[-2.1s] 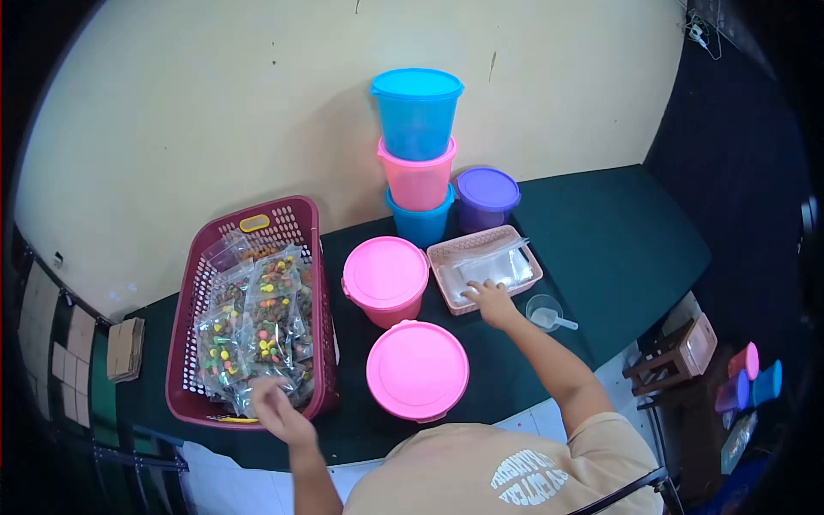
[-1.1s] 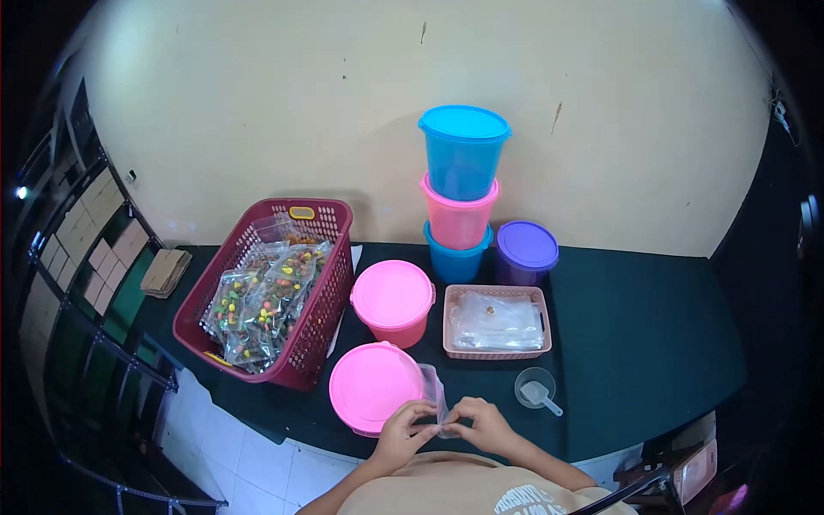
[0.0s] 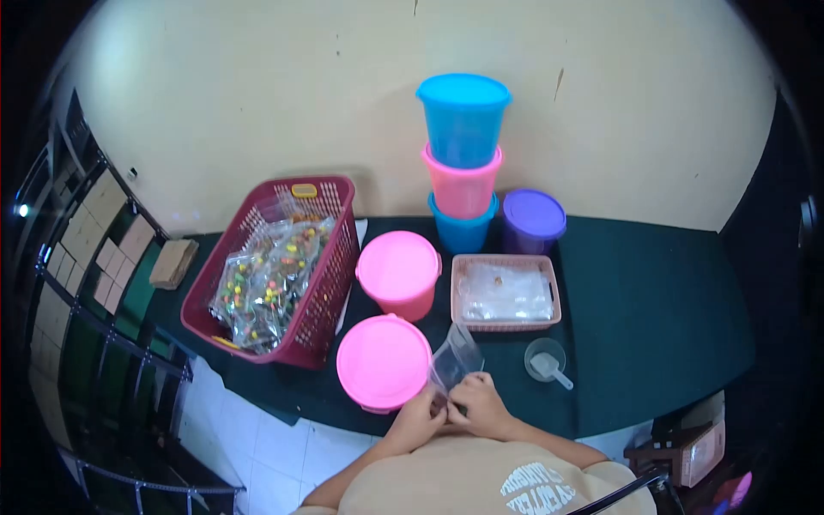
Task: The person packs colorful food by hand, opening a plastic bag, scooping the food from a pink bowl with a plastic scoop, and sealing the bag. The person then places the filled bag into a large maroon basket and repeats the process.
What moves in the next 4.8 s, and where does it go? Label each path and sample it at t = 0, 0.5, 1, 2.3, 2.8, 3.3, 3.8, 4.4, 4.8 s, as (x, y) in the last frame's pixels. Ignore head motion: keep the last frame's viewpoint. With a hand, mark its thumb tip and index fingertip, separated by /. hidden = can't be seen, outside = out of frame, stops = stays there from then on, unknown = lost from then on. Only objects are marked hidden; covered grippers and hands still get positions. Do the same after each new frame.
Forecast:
clear zip bag: (456, 358) (442, 364) (435, 404) (366, 416) (331, 414) (302, 404) (261, 399) (301, 395) (317, 396)
round pink lid: (384, 362) (384, 362) (384, 362) (384, 362) (384, 362) (384, 362) (385, 362) (383, 300) (391, 266)
left hand: (443, 408)/(443, 399) (417, 395)/(415, 387) (447, 433)/(451, 389) (385, 438)/(374, 399) (349, 441)/(332, 408) (326, 434)/(290, 395) (296, 419)/(233, 383) (325, 417)/(289, 374) (331, 419)/(308, 371)
right hand: (447, 412)/(453, 409) (465, 381)/(466, 373) (443, 399)/(427, 392) (357, 384)/(358, 373) (332, 395)/(323, 375) (313, 422)/(322, 392) (384, 416)/(382, 404) (384, 346)/(387, 342) (397, 302)/(402, 289)

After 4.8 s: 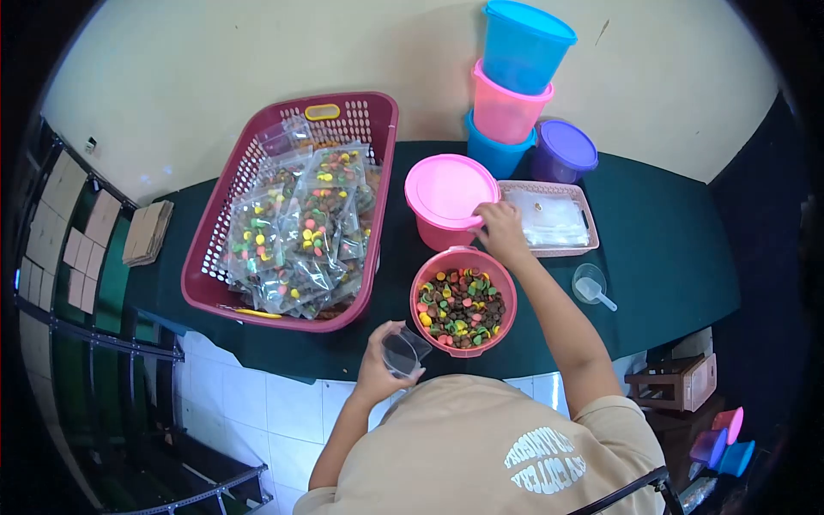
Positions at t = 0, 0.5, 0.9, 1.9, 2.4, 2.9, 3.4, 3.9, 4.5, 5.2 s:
clear zip bag: (404, 354) (402, 333) (411, 335) (459, 329) (454, 326) (412, 346) (419, 340) (432, 338) (437, 354) (410, 357)
pink food container: (463, 301) (463, 301) (463, 301) (501, 293) (504, 297) (477, 301) (473, 315) (473, 315) (473, 315) (467, 308)
small translucent plastic scoop: (592, 291) (591, 291) (601, 268) (496, 296) (494, 303) (490, 300) (484, 305) (442, 324) (447, 333) (480, 280)
left hand: (421, 377)/(391, 325) (421, 341)/(387, 294) (424, 334)/(397, 289) (478, 332)/(461, 277) (477, 335)/(464, 276) (438, 342)/(423, 291) (443, 358)/(417, 296) (448, 375)/(441, 269) (413, 375)/(475, 280) (429, 332)/(400, 300)
right hand: (472, 230)/(478, 215) (600, 305)/(613, 301) (609, 285)/(613, 289) (513, 305)/(515, 307) (510, 308)/(514, 315) (514, 299)/(515, 309) (513, 285)/(523, 301) (466, 310)/(467, 291) (476, 326)/(465, 314) (503, 290)/(502, 286)

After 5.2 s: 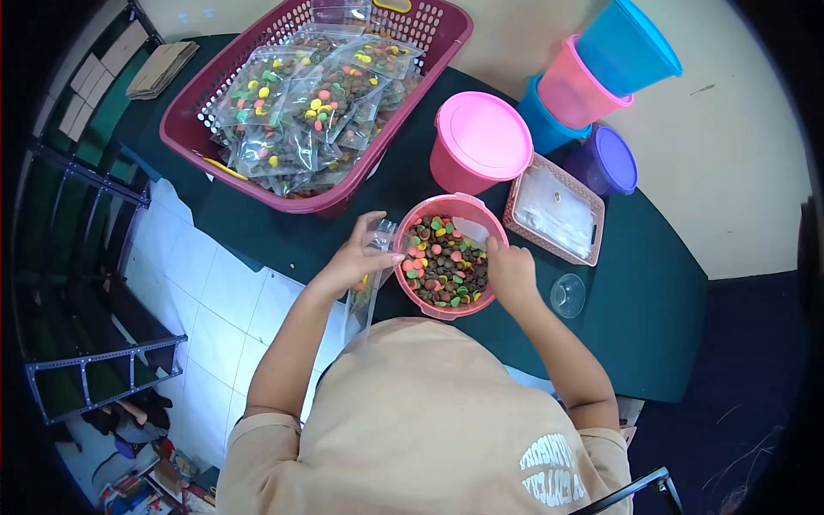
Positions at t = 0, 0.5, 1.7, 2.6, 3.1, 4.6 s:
clear zip bag: (366, 281) (394, 265) (400, 260) (379, 254) (396, 256) (372, 253)
pink food container: (449, 256) (460, 260) (458, 261) (443, 258) (458, 271) (458, 271)
small translucent plastic scoop: (472, 234) (475, 253) (445, 273) (465, 248) (483, 249) (431, 278)
left hand: (399, 262)/(383, 214) (414, 247)/(416, 204) (408, 232)/(419, 202) (396, 239)/(400, 200) (408, 292)/(403, 210) (396, 272)/(390, 213)
right hand: (492, 256)/(494, 252) (487, 276)/(492, 280) (451, 295)/(460, 299) (482, 259)/(477, 282) (509, 257)/(516, 267) (460, 290)/(458, 282)

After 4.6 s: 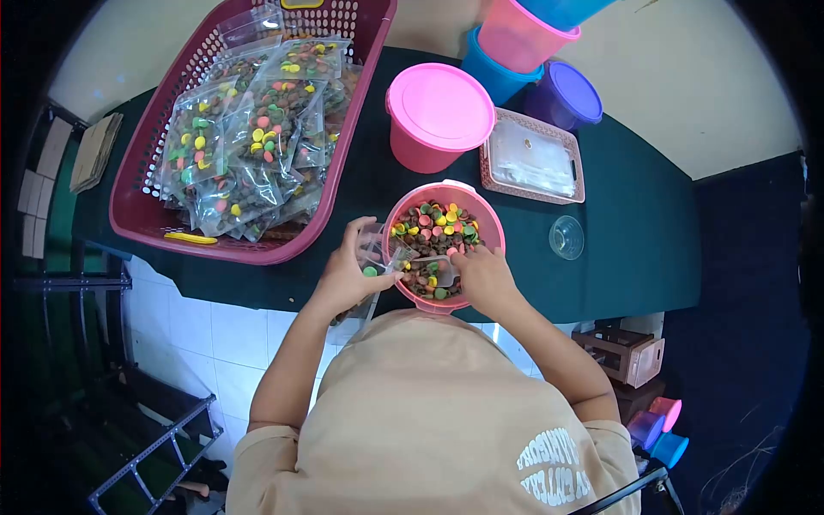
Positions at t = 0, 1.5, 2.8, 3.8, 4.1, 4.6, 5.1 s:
clear zip bag: (368, 268) (423, 274) (493, 298) (419, 275) (422, 264) (402, 290) (394, 284)
round pink lid: (442, 106) (442, 106) (442, 106) (442, 106) (442, 106) (445, 106) (484, 234)
small translucent plastic scoop: (433, 269) (458, 236) (505, 231) (588, 235) (564, 241) (574, 244) (574, 244)
left hand: (399, 279)/(371, 220) (454, 263)/(429, 215) (508, 321)/(492, 173) (435, 277)/(399, 204) (438, 275)/(402, 204) (424, 307)/(381, 240) (415, 297)/(371, 232)
right hand: (465, 272)/(460, 264) (488, 243)/(483, 247) (593, 191)/(596, 180) (617, 234)/(618, 237) (593, 255)/(592, 257) (461, 156)/(461, 140) (514, 293)/(511, 289)

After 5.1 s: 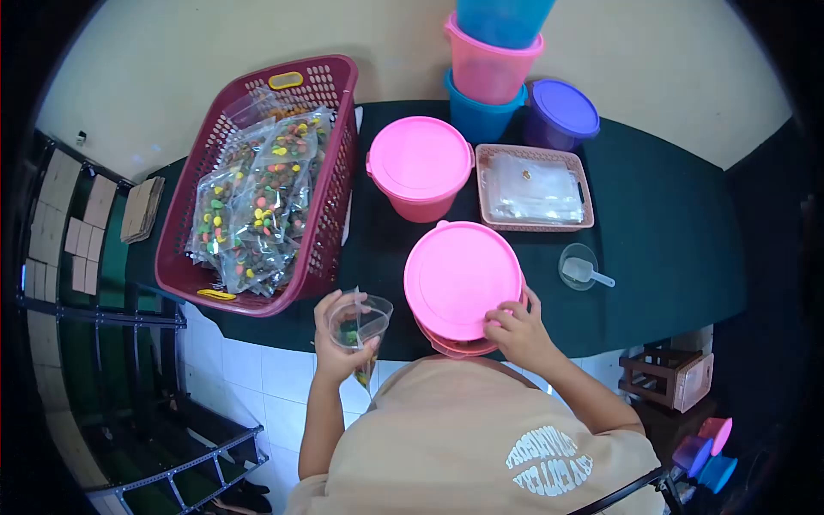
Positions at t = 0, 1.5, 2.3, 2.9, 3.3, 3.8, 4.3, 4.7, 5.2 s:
clear zip bag: (359, 332) (486, 310) (559, 333) (569, 333) (562, 336) (564, 337) (567, 341) (567, 340) (565, 331)
left hand: (380, 343)/(338, 291) (457, 319)/(452, 284) (534, 330)/(524, 325) (547, 323)/(538, 316) (541, 322)/(538, 320) (554, 330)/(547, 324) (563, 332)/(559, 326) (564, 330)/(563, 326) (554, 325)/(551, 328)
right hand: (496, 335)/(490, 332) (506, 320)/(509, 284) (587, 317)/(588, 308) (592, 310)/(595, 304) (579, 314)/(581, 308) (579, 322)/(584, 316) (574, 330)/(578, 321) (567, 329)/(571, 317) (571, 310)/(573, 302)

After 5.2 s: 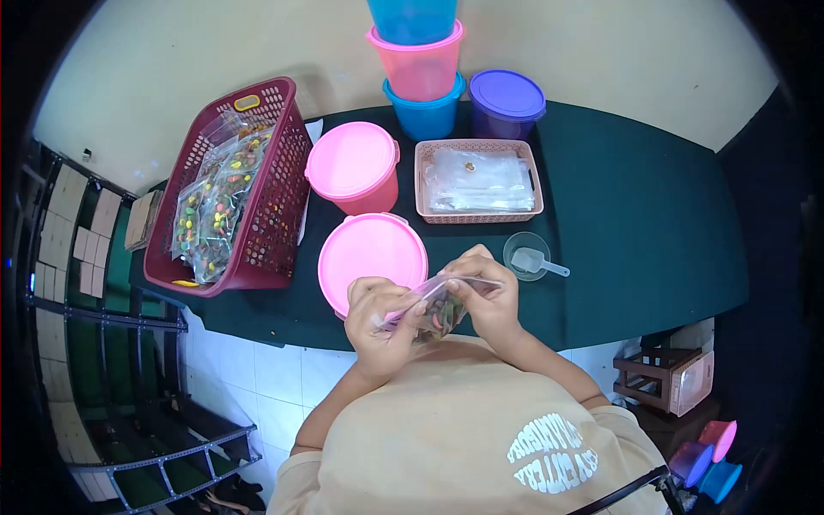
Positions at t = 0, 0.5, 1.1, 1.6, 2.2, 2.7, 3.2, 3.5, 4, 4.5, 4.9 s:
clear zip bag: (435, 309) (433, 300) (417, 256) (424, 287) (425, 308) (407, 314) (397, 284) (501, 184) (268, 258) (180, 190) (184, 190)
left hand: (421, 302)/(413, 304) (393, 296)/(386, 293) (425, 302)/(417, 284) (424, 306)/(420, 301) (397, 310)/(392, 315) (364, 319)/(357, 322) (317, 264)/(332, 264) (296, 284)/(310, 260) (253, 291)/(263, 265) (159, 209)/(153, 205) (184, 221)/(175, 204)
right hand: (445, 287)/(446, 279) (472, 261)/(470, 256) (429, 295)/(424, 275) (436, 307)/(442, 294) (454, 311)/(460, 300) (468, 306)/(475, 301) (415, 338)/(418, 283) (508, 210)/(496, 200) (292, 283)/(302, 261) (189, 195)/(212, 176) (245, 281)/(235, 246)

